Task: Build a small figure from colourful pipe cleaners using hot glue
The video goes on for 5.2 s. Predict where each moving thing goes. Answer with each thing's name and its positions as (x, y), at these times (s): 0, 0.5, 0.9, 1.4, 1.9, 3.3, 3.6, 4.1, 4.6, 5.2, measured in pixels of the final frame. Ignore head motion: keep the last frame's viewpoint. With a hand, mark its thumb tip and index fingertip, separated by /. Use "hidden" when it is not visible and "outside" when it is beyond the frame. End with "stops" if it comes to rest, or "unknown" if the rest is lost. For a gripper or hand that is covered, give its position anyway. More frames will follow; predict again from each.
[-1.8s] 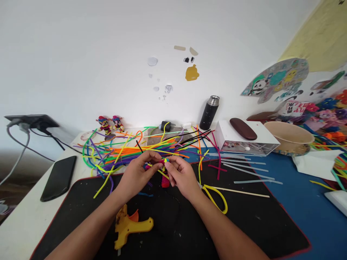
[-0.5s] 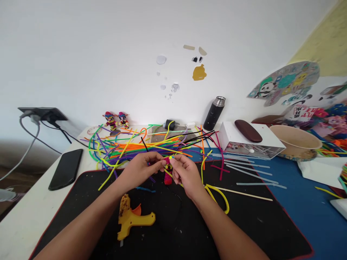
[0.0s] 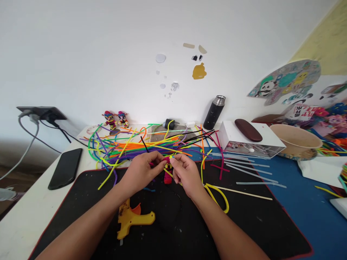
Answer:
small magenta pipe-cleaner limb with yellow and blue tip: (169, 158) (168, 157) (172, 153) (177, 149) (176, 151) (185, 146) (185, 147) (182, 147) (177, 151) (179, 148)
yellow pipe cleaner: (170, 174) (167, 171) (171, 175) (172, 174) (166, 165) (208, 151) stops
left hand: (166, 162)/(163, 166) (168, 157)/(164, 161) (164, 164)/(166, 162) (160, 170)/(160, 171) (156, 161)/(157, 165) (181, 175)/(182, 180) (189, 167)/(189, 171) (181, 206)/(182, 200) (165, 220)/(162, 220) (171, 183)/(176, 160)
right hand: (170, 157)/(172, 164) (169, 158)/(170, 162) (173, 155)/(173, 159) (178, 152)/(178, 155) (178, 152)/(177, 156) (186, 149)/(186, 153) (186, 149)/(186, 152) (183, 151)/(183, 153) (178, 154)/(179, 157) (181, 151)/(181, 154)

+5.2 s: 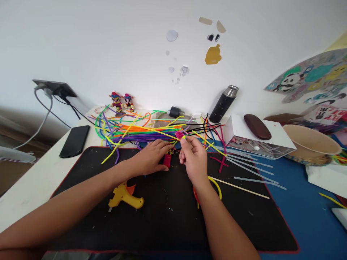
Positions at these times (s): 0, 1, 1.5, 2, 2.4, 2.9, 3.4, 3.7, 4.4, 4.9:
small magenta pipe-cleaner limb with yellow and blue tip: (180, 135) (179, 136) (178, 136) (177, 137) (174, 141) (177, 166) (175, 167) stops
left hand: (168, 168)/(176, 148) (170, 181)/(177, 155) (169, 181)/(177, 154) (169, 181)/(177, 155) stops
right hand: (181, 138)/(181, 141) (180, 138)/(180, 142) (180, 138)/(180, 142) (179, 138)/(178, 142) (175, 142)/(176, 147) (181, 167)/(181, 171) (179, 169)/(178, 171) (177, 169)/(178, 171) stops

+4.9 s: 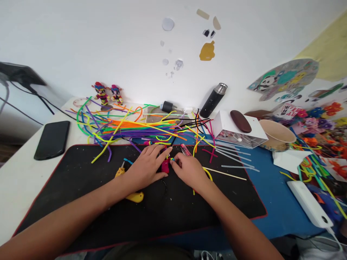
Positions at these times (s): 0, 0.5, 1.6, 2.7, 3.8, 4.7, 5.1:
left hand: (165, 172)/(172, 149) (165, 172)/(171, 150) (165, 171)/(169, 149) (150, 158)/(147, 157) (157, 165)/(156, 163) (166, 161)/(174, 156) (164, 158)/(171, 158)

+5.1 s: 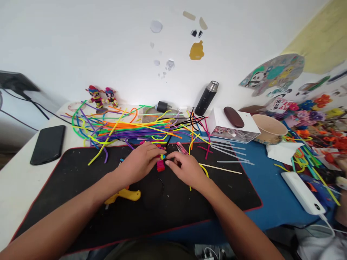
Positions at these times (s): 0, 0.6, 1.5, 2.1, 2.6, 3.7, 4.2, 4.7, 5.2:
small magenta pipe-cleaner limb with yellow and blue tip: (162, 157) (131, 135) (115, 136) (136, 135) (139, 137) (125, 137) (137, 138) (142, 141) (154, 152)
yellow hot glue gun: (123, 193) (123, 193) (121, 184) (166, 140) (166, 143) stops
left hand: (159, 156)/(167, 155) (135, 136)/(130, 132) (118, 135)/(115, 132) (136, 133)/(132, 132) (139, 138)/(134, 136) (126, 138)/(129, 135) (135, 138)/(132, 135) (141, 145)/(139, 139) (150, 158)/(152, 155)
right hand: (168, 162)/(167, 161) (158, 178)/(158, 172) (127, 194)/(126, 184) (165, 144)/(158, 149) (161, 146)/(158, 156) (162, 150)/(164, 168) (162, 148)/(162, 163) (164, 146)/(162, 160) (160, 148)/(164, 166)

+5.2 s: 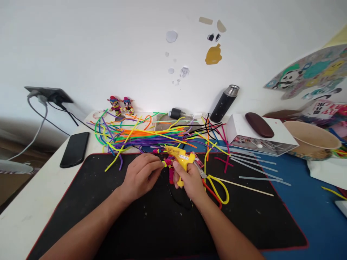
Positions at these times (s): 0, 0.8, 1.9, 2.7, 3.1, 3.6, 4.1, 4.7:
small magenta pipe-cleaner limb with yellow and blue tip: (167, 163) (170, 169) (150, 144) (152, 146) (156, 148) (158, 151) stops
left hand: (162, 170)/(164, 167) (170, 175)/(171, 165) (147, 147)/(147, 146) (150, 147)/(152, 146) (157, 152)/(155, 151) (159, 153)/(157, 152) stops

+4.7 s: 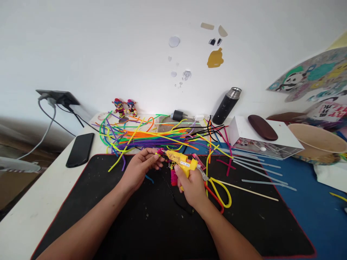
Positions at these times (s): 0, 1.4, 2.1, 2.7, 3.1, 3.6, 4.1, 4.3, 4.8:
small magenta pipe-cleaner limb with yellow and blue tip: (159, 152) (159, 151) (160, 152) (159, 151) (160, 151) (159, 153) (159, 151) (159, 151) (143, 140)
left hand: (161, 155)/(159, 154) (160, 154)/(158, 153) (160, 155)/(158, 154) (160, 154)/(158, 153) (160, 155)/(158, 154) (161, 155)/(159, 154) (159, 154)/(158, 154) (159, 154)/(157, 153) (144, 144)/(142, 144)

